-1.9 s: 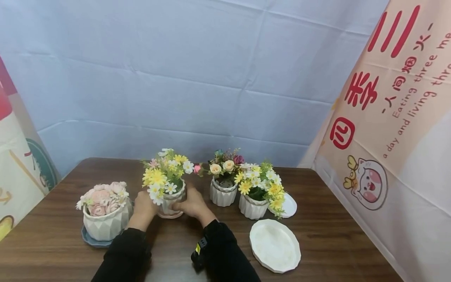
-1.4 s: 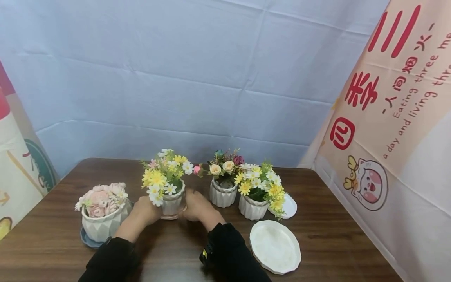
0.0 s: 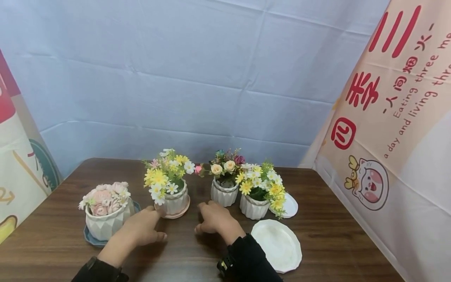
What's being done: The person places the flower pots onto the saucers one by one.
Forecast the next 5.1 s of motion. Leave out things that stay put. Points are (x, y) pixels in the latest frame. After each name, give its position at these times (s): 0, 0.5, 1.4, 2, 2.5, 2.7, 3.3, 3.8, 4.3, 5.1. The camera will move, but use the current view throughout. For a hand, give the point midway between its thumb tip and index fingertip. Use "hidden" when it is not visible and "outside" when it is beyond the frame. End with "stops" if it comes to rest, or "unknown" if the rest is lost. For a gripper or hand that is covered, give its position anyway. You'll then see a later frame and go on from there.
left hand: (170, 228) (179, 227) (200, 219) (207, 216) (213, 214) (214, 213) (219, 207) (219, 198) (220, 189) (226, 182)
right hand: (203, 218) (207, 218) (226, 221) (236, 223) (246, 222) (251, 226) (272, 223) (282, 222) (287, 224) (290, 227)

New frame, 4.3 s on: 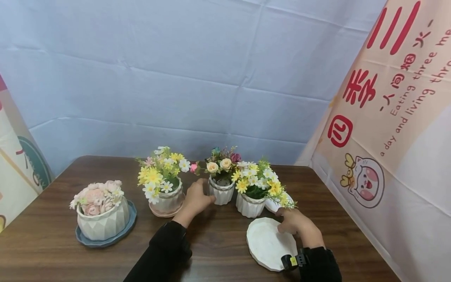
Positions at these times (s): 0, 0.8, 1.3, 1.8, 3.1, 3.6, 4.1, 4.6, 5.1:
large white faceted saucer: (272, 244) (272, 244) (270, 244) (270, 243) (259, 237) (241, 237) (220, 232) (215, 228) (214, 227)
left hand: (216, 188) (222, 180) stops
right hand: (284, 222) (286, 225) (288, 226) (288, 226) (281, 223) (261, 224) (246, 225) (240, 223) (239, 222)

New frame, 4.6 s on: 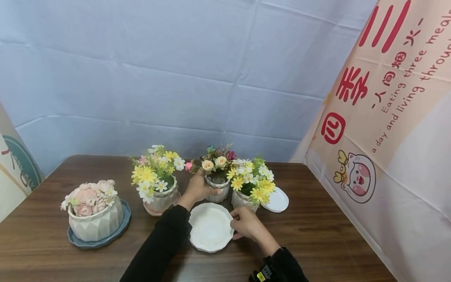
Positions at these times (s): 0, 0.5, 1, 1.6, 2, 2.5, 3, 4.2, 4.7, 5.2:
white ribbed pot with cream and purple roses: (216, 180) (217, 181) (216, 181) (216, 180) (216, 180) (213, 180) (210, 178) (208, 187) (208, 196) (207, 204)
left hand: (218, 179) (218, 178) (218, 179) (218, 180) (220, 180) (215, 178) (208, 174) (215, 186) (215, 196) (216, 206)

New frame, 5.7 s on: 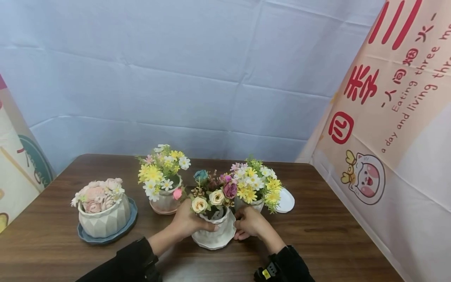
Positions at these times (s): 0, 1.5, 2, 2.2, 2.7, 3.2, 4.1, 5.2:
white ribbed pot with cream and purple roses: (214, 211) (214, 210) (212, 205) (212, 201) (211, 196) (210, 192) (210, 188) (210, 188)
large white faceted saucer: (213, 228) (213, 229) (213, 223) (213, 219) (211, 213) (209, 208) (209, 204) (209, 204)
left hand: (219, 213) (220, 212) (218, 205) (217, 202) (215, 196) (213, 193) (210, 188) (210, 187)
right hand: (239, 221) (239, 221) (239, 215) (239, 212) (238, 208) (236, 202) (232, 193) (230, 197)

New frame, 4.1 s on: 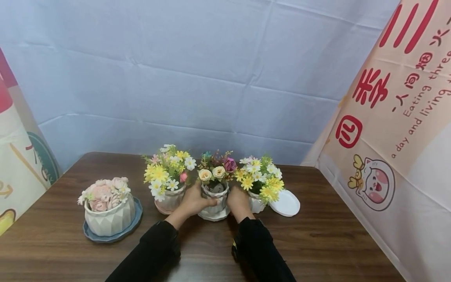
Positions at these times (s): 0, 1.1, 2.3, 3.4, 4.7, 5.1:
left hand: (215, 189) (215, 188) (212, 188) (207, 220) (216, 229) (225, 226)
right hand: (237, 195) (235, 199) (236, 201) (236, 223) (250, 224) (262, 219)

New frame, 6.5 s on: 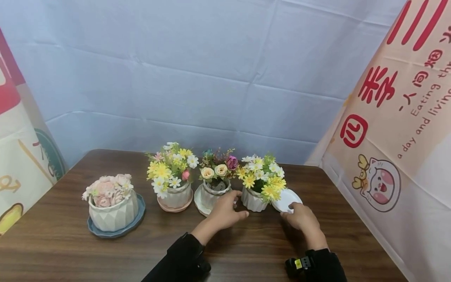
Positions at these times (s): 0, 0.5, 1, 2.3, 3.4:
left hand: (250, 202) (253, 197) (252, 194) (261, 198) (261, 199)
right hand: (292, 210) (297, 209) (298, 213) (302, 218) (303, 218)

